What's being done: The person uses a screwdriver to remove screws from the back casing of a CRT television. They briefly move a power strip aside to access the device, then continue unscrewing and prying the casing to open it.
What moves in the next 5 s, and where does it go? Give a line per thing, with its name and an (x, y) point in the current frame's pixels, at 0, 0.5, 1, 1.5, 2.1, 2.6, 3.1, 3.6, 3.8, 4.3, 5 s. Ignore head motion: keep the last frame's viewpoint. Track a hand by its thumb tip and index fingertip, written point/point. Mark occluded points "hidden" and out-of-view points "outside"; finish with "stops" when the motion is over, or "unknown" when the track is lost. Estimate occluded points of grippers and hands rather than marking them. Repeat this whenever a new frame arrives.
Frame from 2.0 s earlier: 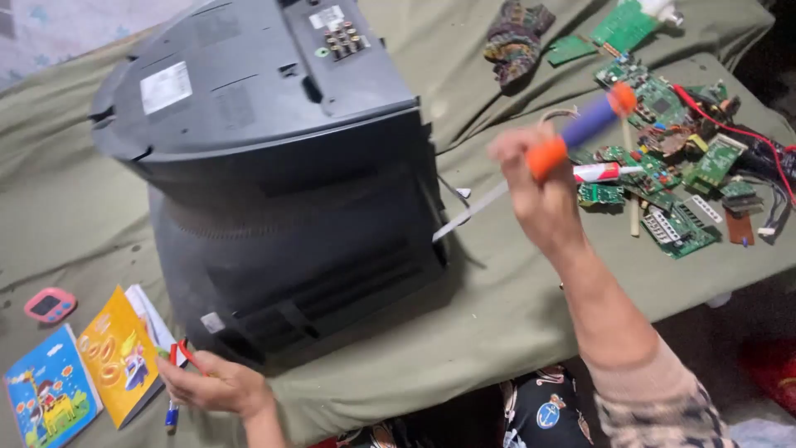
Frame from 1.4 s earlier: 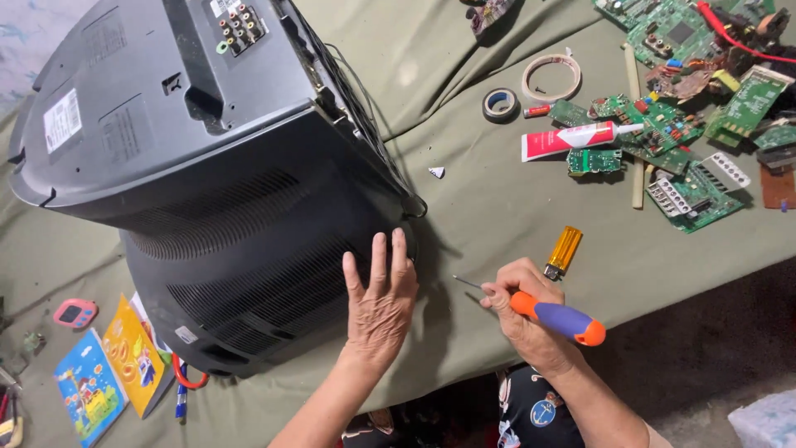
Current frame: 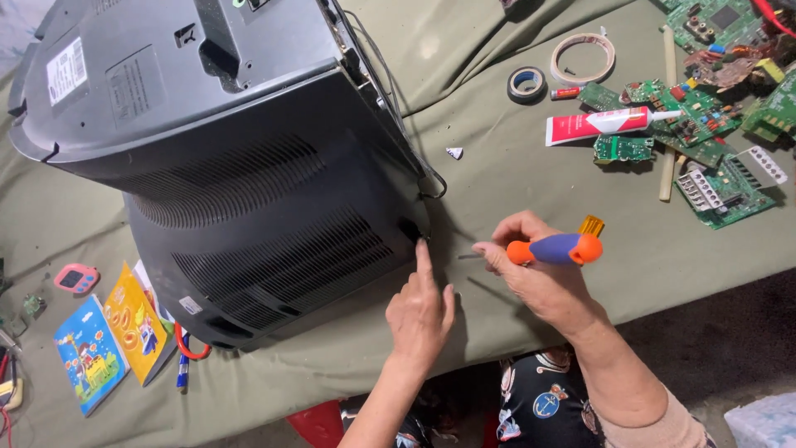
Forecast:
orange and blue screwdriver: (522, 253) (540, 263) (501, 271) (500, 274) (468, 251) (441, 243) (407, 221) (395, 192) (386, 191) (382, 185) (375, 191)
left hand: (447, 284)/(421, 241) (455, 283)/(419, 237) (426, 274)/(423, 234) (472, 290)/(459, 244) (461, 299)/(435, 255) (406, 288)/(403, 275) (400, 242)/(409, 243) (403, 215)/(410, 227) (412, 217)/(413, 225) (399, 208)/(404, 214) (399, 212)/(404, 218)
right hand: (483, 247)/(496, 245) (508, 260)/(518, 250) (482, 282)/(478, 264) (475, 279)/(473, 264) (446, 253)/(446, 252) (422, 247)/(425, 249) (394, 235)/(410, 236) (371, 219)/(397, 180) (375, 206)/(389, 181) (363, 203)/(385, 178) (360, 212)/(372, 185)

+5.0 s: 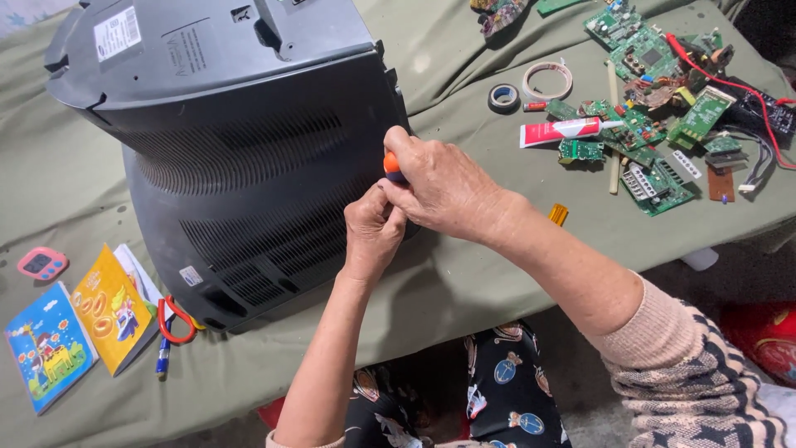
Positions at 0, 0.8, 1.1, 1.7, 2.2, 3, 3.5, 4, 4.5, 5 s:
orange and blue screwdriver: (393, 172) (385, 179) (382, 180) (380, 171) (381, 170) (372, 164) (373, 166) (368, 173) (470, 164) (508, 179)
left hand: (408, 195)/(413, 201) (398, 200)/(406, 209) (399, 202)/(405, 211) (397, 199)/(405, 197) (402, 198)/(407, 202) (402, 185)/(391, 180) (397, 183)/(389, 183) (399, 191)/(395, 195) (454, 262)/(412, 219) (465, 275)/(423, 235)
right hand: (386, 183)/(396, 161) (386, 191)/(389, 168) (387, 191)/(387, 171) (380, 186)/(381, 164) (386, 187)/(377, 158) (376, 182)/(363, 148) (381, 181)/(369, 157) (379, 188)/(369, 165) (468, 181)/(462, 139) (501, 188)/(524, 146)

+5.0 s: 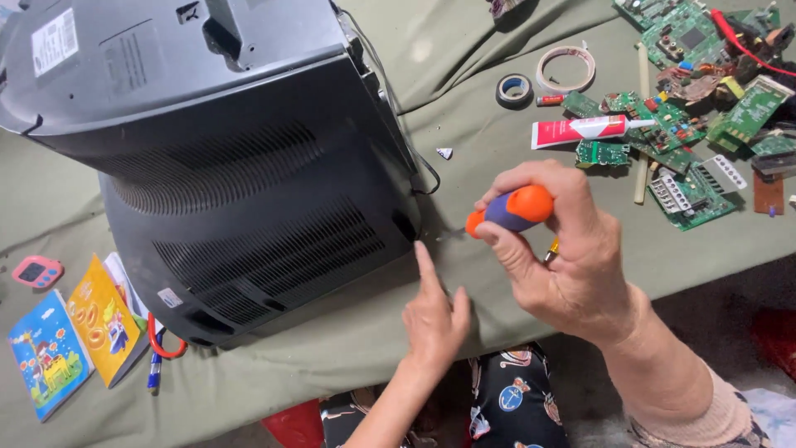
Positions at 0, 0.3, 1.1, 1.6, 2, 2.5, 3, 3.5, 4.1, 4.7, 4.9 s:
orange and blue screwdriver: (489, 220) (437, 219) (405, 216) (379, 227) (360, 231) (378, 205) (358, 211) (368, 197) (368, 200) (362, 213) (361, 210)
left hand: (458, 293)/(412, 249) (456, 292)/(416, 248) (452, 285)/(420, 244) (445, 286)/(428, 252) (441, 277)/(431, 272) (390, 222)/(397, 205) (399, 224)/(388, 218) (393, 206)/(385, 213) (392, 206)/(387, 211) (383, 220)/(389, 220) (384, 221)/(388, 223)
right hand: (482, 227)/(507, 183) (431, 237)/(435, 193) (399, 227)/(391, 197) (372, 234)/(358, 207) (361, 243)/(344, 222) (370, 227)/(354, 195) (356, 235)/(348, 211) (365, 217)/(348, 183) (363, 220)/(355, 185) (368, 228)/(342, 194) (363, 230)/(346, 196)

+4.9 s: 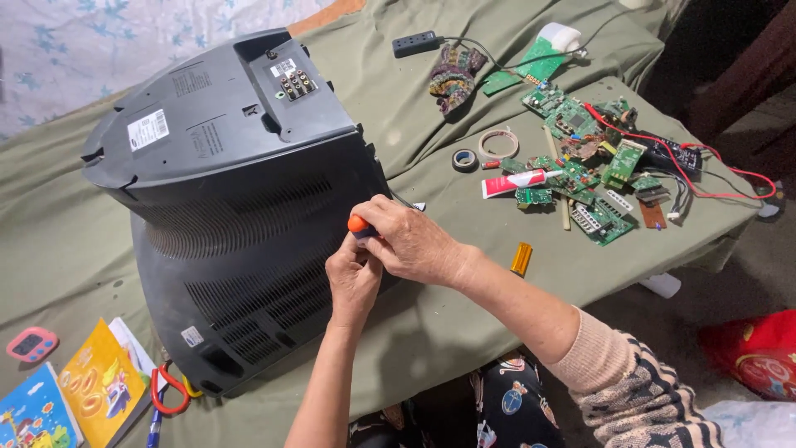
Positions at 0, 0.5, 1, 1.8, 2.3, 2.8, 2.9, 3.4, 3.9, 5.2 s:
orange and blue screwdriver: (362, 230) (363, 245) (370, 259) (369, 251) (368, 257) (399, 309) (398, 296) (369, 264) (380, 276) (264, 402)
black power strip: (415, 44) (415, 44) (415, 44) (415, 44) (448, 50) (448, 56) (447, 60) (400, 60) (459, 203) (130, 407)
left hand: (378, 240)/(382, 242) (385, 254)/(383, 249) (383, 257)/(382, 252) (385, 253)/(380, 243) (384, 263)/(385, 259) (384, 312)/(384, 330) (391, 304)/(390, 324) (388, 268)/(380, 263) (397, 278)/(392, 265) (279, 392)/(284, 382)
right hand: (366, 242)/(352, 217) (369, 259)/(354, 231) (449, 263)/(441, 250) (501, 128)/(504, 118) (486, 110)/(495, 88) (487, 106)/(499, 76) (486, 108)/(498, 88) (488, 146)/(474, 119) (512, 240)/(477, 224) (376, 283)/(330, 256)

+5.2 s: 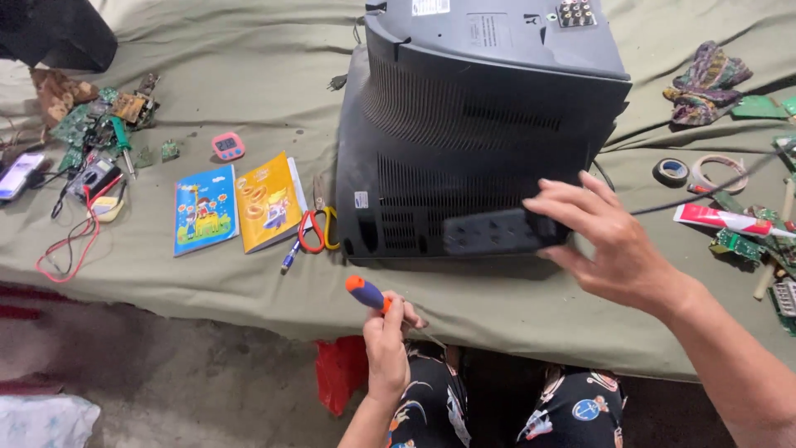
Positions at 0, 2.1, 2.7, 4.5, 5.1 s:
orange and blue screwdriver: (387, 305) (558, 298) stops
black power strip: (504, 233) outside outside (124, 190) (168, 187)
left hand: (395, 304)/(401, 298) outside outside (134, 185)/(137, 209) (158, 196)/(160, 199)
right hand: (552, 254)/(532, 205) (566, 50)/outside (653, 4)/outside unknown

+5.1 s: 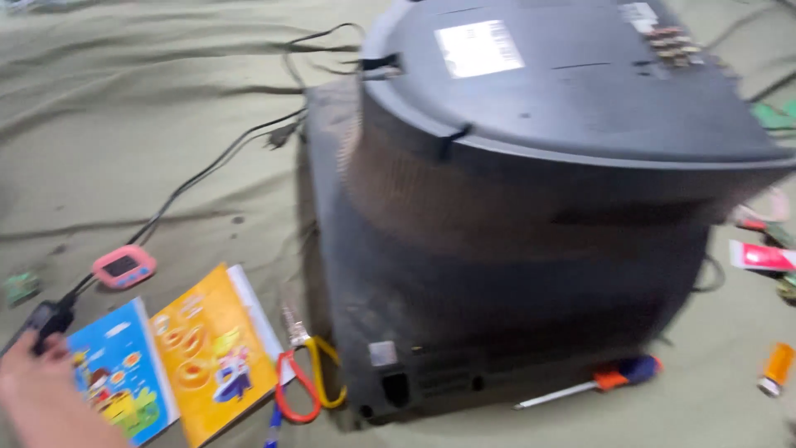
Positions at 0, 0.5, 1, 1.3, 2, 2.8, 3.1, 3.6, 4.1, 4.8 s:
orange and blue screwdriver: (603, 380) (603, 380) (642, 394) outside outside outside (754, 333) (713, 314) (715, 319) (692, 296)
black power strip: (37, 331) (49, 343) (62, 356) stops

